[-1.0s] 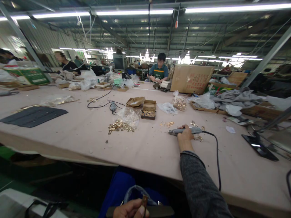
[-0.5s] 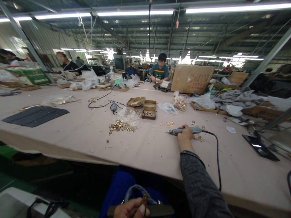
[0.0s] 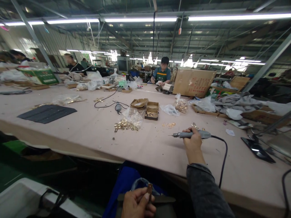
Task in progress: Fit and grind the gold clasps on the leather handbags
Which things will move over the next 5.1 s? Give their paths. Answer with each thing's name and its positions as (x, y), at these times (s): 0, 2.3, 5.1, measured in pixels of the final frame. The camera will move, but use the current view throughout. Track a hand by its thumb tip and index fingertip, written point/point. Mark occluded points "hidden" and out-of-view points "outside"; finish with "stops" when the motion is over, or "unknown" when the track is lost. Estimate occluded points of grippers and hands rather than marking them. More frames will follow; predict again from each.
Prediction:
grey corded rotary tool: (192, 135) (185, 189) (186, 146)
right hand: (191, 127)/(193, 130) outside unknown

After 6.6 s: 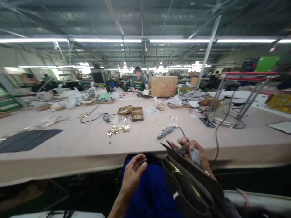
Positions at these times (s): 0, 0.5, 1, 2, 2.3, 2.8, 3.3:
olive leather handbag: (191, 185) (163, 206) (162, 187) (163, 191) (163, 191) (161, 186) (161, 196)
left hand: (147, 162)/(144, 155) (155, 167)/(153, 162) (153, 157)/(156, 154) (155, 164)/(153, 150) (157, 164)/(153, 149) (157, 168)/(151, 151) (156, 160)/(155, 156)

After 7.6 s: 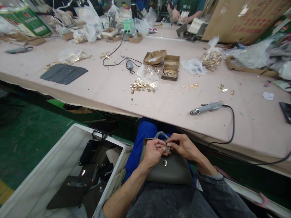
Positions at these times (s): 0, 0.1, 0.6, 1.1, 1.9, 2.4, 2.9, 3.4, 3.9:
left hand: (169, 147)/(166, 146) (169, 147)/(166, 146) (171, 148)/(164, 146) (171, 146)/(168, 150) stops
right hand: (169, 144)/(167, 145) (169, 144)/(167, 145) (168, 146)/(168, 152) (170, 147)/(171, 154) (168, 152)/(171, 158) (168, 152)/(169, 158) (168, 152)/(170, 156) (169, 153)/(170, 156) (169, 155)/(170, 156)

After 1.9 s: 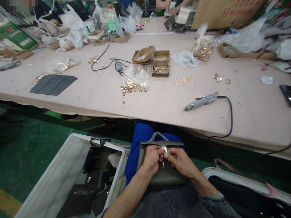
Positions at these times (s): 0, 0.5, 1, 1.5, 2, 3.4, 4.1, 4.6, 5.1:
gold clasp: (165, 151) (164, 152) (164, 151) (164, 152) (165, 152) (166, 152) (169, 146) (166, 146) (166, 144)
left hand: (167, 146)/(164, 152) (167, 147)/(164, 153) (167, 146)/(164, 152) (167, 147)/(164, 152) (167, 148)/(164, 152) (163, 151)/(162, 150) (169, 149)/(172, 156) (166, 150)/(165, 155) (168, 146)/(169, 149)
right hand: (164, 154)/(167, 160) (164, 154)/(166, 160) (164, 155)/(166, 158) (165, 155)/(167, 157) (165, 157)/(167, 157) (166, 155)/(168, 154) (172, 148)/(170, 145) (167, 143)/(167, 146) (166, 139)/(165, 143)

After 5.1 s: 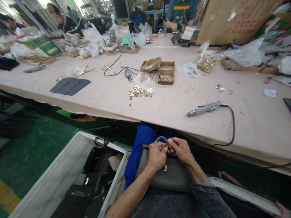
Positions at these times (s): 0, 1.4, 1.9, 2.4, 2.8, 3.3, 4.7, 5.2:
olive leather handbag: (165, 172) hidden hidden (147, 158) (159, 168) (162, 168) stops
gold clasp: (167, 146) hidden hidden hidden (161, 144) (163, 145) stops
small gold backing plate: hidden hidden (141, 94) (146, 102) (165, 138) (164, 144) stops
right hand: (168, 141)/(167, 145) (144, 100)/(143, 97) (143, 95)/(142, 94) (145, 102)/(146, 100) (168, 134)/(169, 134) (165, 140)/(165, 140) (166, 143)/(164, 141) (165, 145)/(162, 143)

